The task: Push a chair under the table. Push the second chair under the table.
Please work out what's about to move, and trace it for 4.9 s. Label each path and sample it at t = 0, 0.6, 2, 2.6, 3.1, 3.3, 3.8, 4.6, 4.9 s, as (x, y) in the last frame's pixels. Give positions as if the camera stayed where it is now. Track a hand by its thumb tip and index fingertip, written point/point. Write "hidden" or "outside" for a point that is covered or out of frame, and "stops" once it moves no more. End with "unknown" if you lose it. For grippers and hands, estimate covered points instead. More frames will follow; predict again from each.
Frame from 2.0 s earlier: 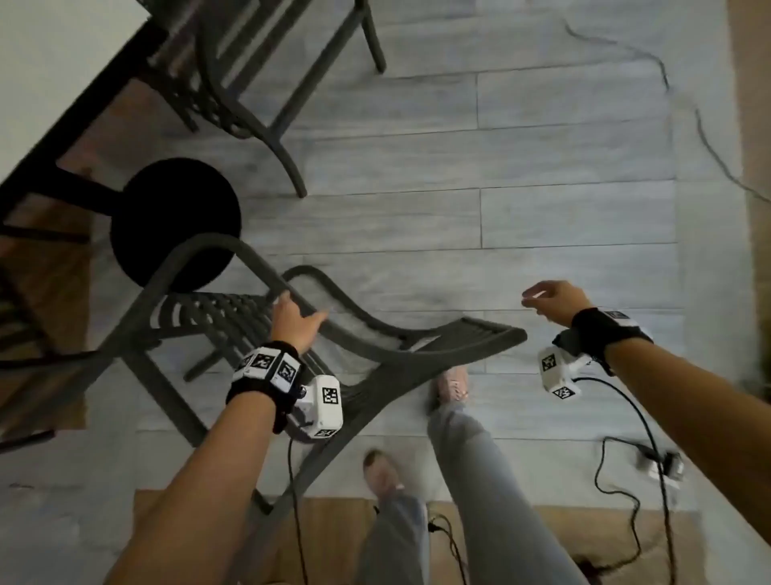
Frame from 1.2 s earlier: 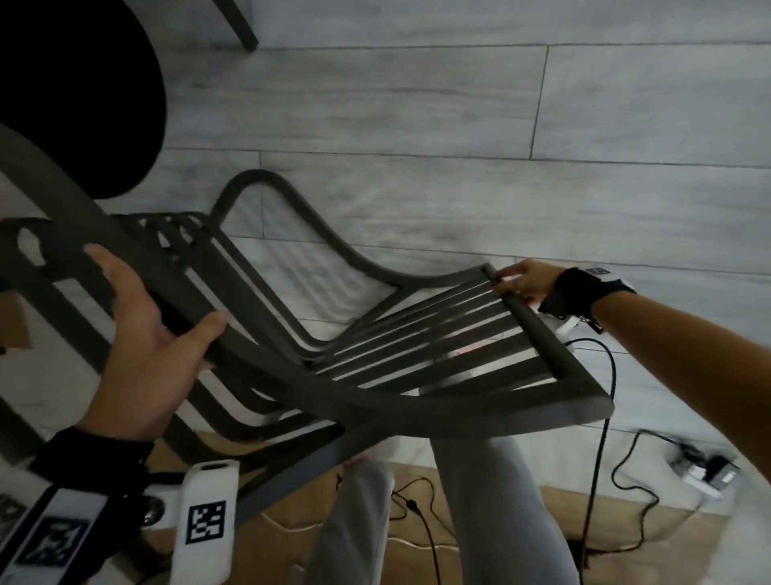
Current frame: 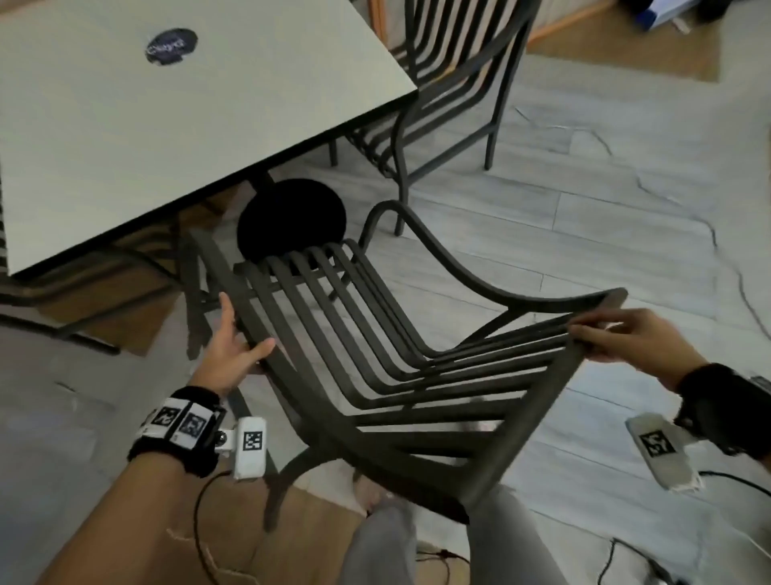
dark slatted metal armchair: (385, 380) (340, 396) (322, 344) (286, 341) (298, 337) (295, 326) (291, 308) (226, 285) (226, 285)
left hand: (269, 342)/(227, 290) (163, 402)/(166, 374) (170, 343)/(163, 301) (124, 334)/(135, 308) (156, 457)/(213, 389) (146, 448)/(206, 383) (156, 414)/(192, 364) outside outside
right hand: (573, 332)/(571, 325) (485, 373)/(466, 362) (371, 355)/(360, 350) (358, 346)/(341, 328) (362, 326)/(347, 327) (356, 329)/(340, 331) (337, 297)/(333, 300) outside outside

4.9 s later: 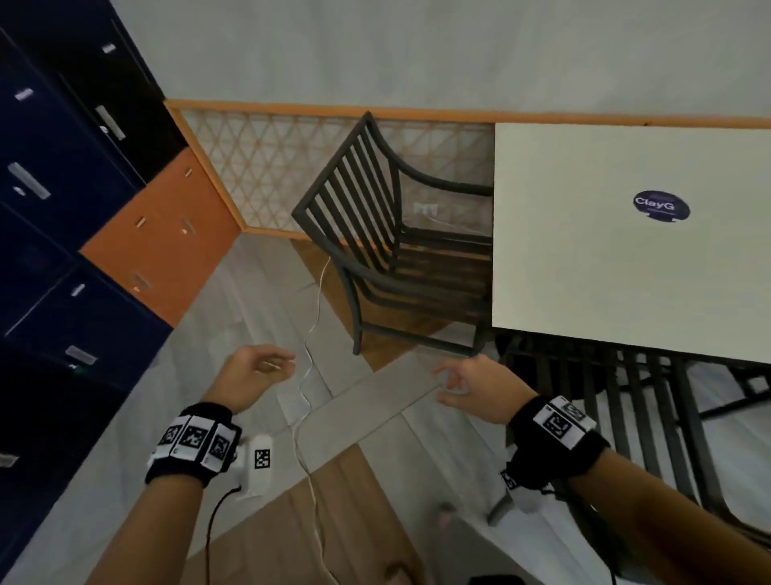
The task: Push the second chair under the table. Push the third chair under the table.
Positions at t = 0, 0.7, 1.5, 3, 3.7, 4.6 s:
dark slatted metal armchair: (392, 256) (380, 226) (393, 227) (390, 210) (406, 211) hidden
left hand: (295, 372)/(296, 362) (312, 214)/(299, 208) (330, 217)/(333, 209) (337, 213)/(339, 207) (471, 271)/(475, 252) outside
right hand: (434, 396)/(431, 374) (407, 276)/(408, 259) (432, 296)/(430, 288) (433, 288)/(432, 282) (524, 342)/(529, 324) outside

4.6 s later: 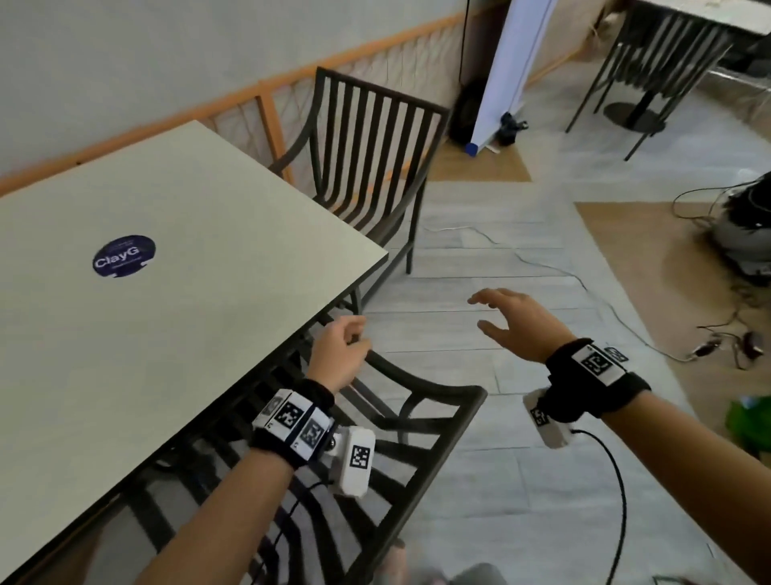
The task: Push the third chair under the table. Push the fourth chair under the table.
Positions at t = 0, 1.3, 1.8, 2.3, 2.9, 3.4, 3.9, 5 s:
dark slatted metal armchair: (307, 501) (307, 501) (307, 501) (307, 501) (307, 501) (307, 501) (307, 501) (315, 447)
dark slatted metal armchair: (355, 199) (372, 171) (368, 175) (360, 178) (360, 182) (361, 184) (378, 169) (371, 214)
left hand: (368, 341)/(367, 320) (390, 231)/(381, 223) (379, 237)/(376, 224) (351, 246)/(348, 236) (356, 250)/(349, 244) (358, 255)/(351, 249) (388, 252)/(371, 242) (425, 565)/(358, 541)
right hand: (479, 325)/(472, 304) (417, 195)/(405, 189) (406, 199)/(412, 194) (386, 210)/(397, 199) (389, 217)/(399, 206) (393, 220)/(392, 211) (410, 217)/(395, 206) (482, 440)/(441, 421)

